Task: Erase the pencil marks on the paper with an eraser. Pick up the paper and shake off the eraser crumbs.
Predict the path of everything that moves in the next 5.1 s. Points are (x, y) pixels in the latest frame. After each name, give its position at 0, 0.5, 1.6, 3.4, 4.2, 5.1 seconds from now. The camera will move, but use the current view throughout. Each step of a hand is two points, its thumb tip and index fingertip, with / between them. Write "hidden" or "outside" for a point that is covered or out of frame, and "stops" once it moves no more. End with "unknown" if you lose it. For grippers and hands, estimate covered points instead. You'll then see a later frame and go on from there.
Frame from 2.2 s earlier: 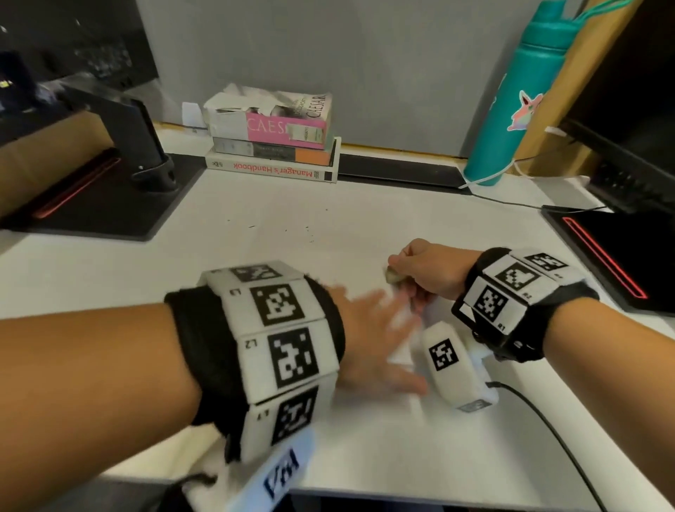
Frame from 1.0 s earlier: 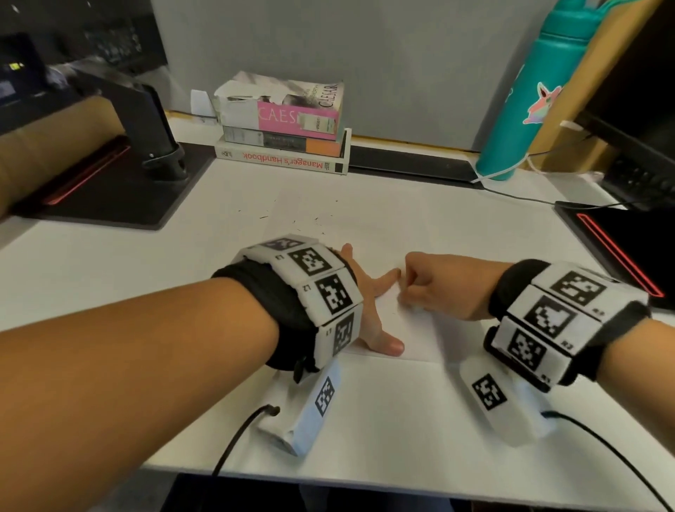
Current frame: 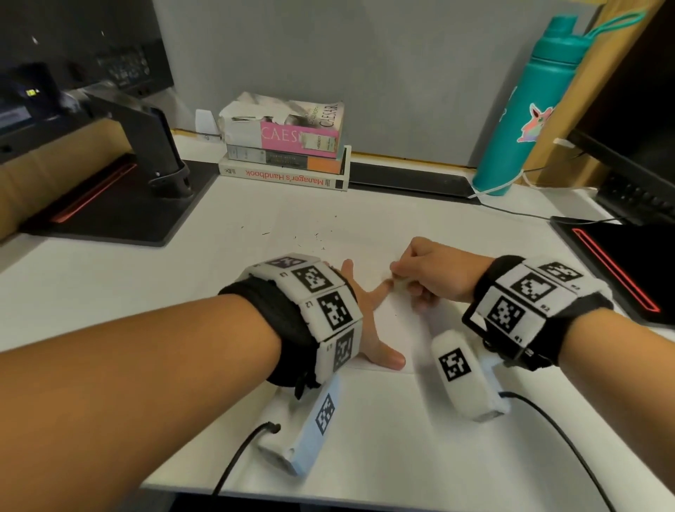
small beige eraser: hidden (397, 278) (401, 272) hidden (473, 267) (473, 267)
white sheet of paper: (353, 289) (353, 289) (353, 289) (317, 178) (300, 179) (292, 166)
left hand: (400, 365)/(389, 277) (403, 346)/(388, 287) (334, 295)/(320, 256) (294, 210)/(307, 168) (320, 156)/(336, 180) (287, 127)/(302, 152)
right hand: (390, 269)/(403, 282) (393, 266)/(401, 281) (395, 262)/(404, 287) (353, 113)/(352, 135) (326, 122)/(329, 142) (310, 109)/(309, 137)

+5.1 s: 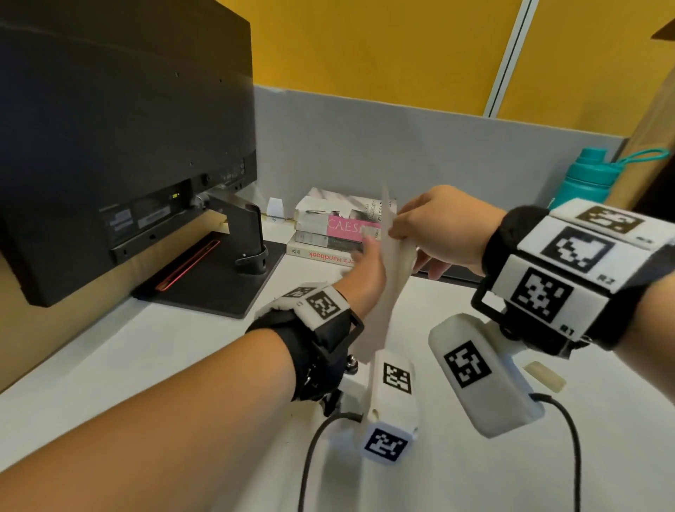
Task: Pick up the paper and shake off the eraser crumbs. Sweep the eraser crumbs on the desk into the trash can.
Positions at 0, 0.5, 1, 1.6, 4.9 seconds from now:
white sheet of paper: (388, 277) (387, 281) (393, 264) (598, 336) hidden
left hand: (368, 233)/(371, 248) (368, 242)/(372, 253) (366, 278)/(357, 288) (527, 324)/(511, 290) unknown
right hand: (399, 230)/(392, 247) (397, 233)/(387, 242) (433, 214)/(421, 208) (674, 355)/outside unknown

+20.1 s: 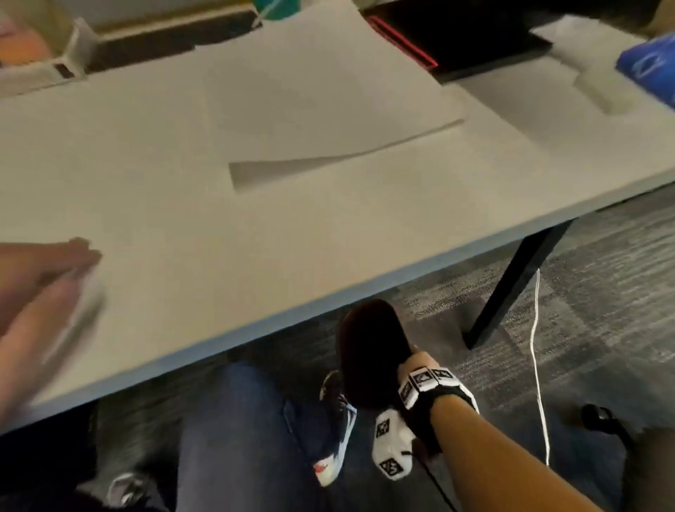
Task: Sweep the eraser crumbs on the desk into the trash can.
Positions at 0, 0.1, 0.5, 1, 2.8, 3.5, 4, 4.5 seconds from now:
dark brown trash can: hidden hidden (255, 389) (182, 429) (185, 436) (301, 407) hidden hidden

